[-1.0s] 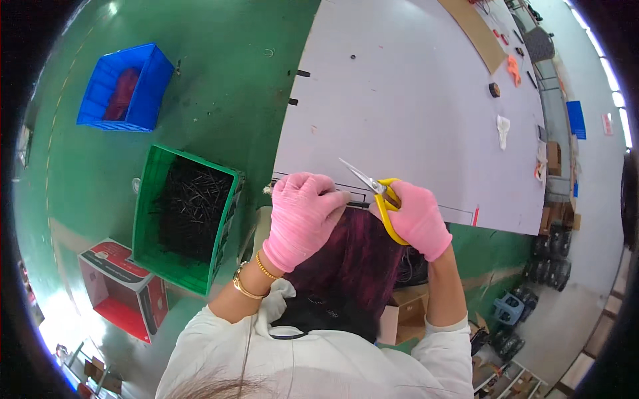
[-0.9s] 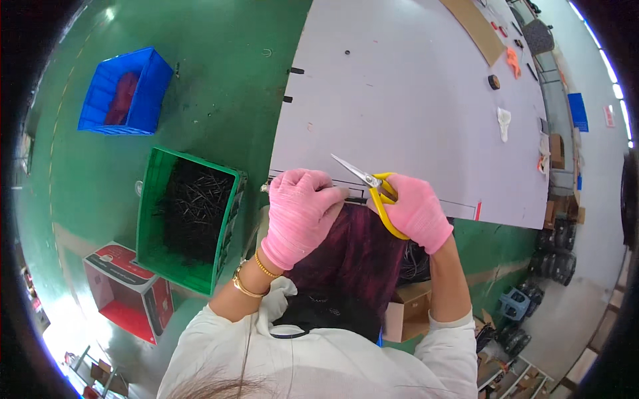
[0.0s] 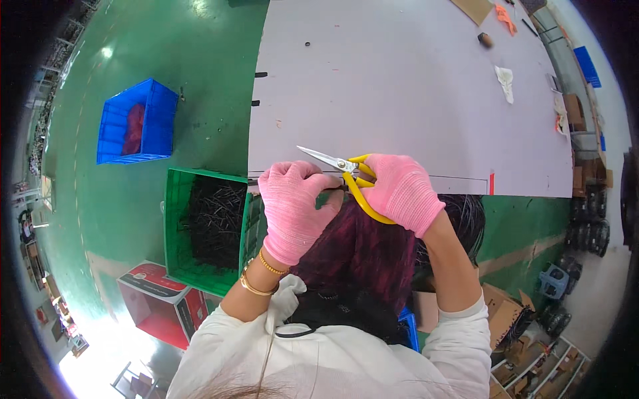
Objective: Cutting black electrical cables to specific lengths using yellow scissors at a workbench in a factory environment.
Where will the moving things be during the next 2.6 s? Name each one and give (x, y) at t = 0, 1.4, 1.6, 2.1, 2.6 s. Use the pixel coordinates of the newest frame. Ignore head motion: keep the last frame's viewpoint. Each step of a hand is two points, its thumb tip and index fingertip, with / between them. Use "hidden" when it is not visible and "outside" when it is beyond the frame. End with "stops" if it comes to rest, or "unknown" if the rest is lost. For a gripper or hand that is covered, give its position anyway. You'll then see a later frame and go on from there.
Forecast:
yellow-handled scissors: (352, 173) (352, 254) (352, 254) (352, 262) (397, 236)
long black cable: (344, 188) (380, 205) (382, 205) (392, 211) (373, 227)
left hand: (334, 194)/(333, 182) (330, 209)/(336, 204) (334, 207)/(337, 199) (342, 232)/(366, 213) (328, 251)/(352, 231)
right hand: (357, 181)/(362, 167) (336, 261)/(335, 262) (336, 259)/(337, 263) (332, 266)/(337, 271) (375, 237)/(384, 213)

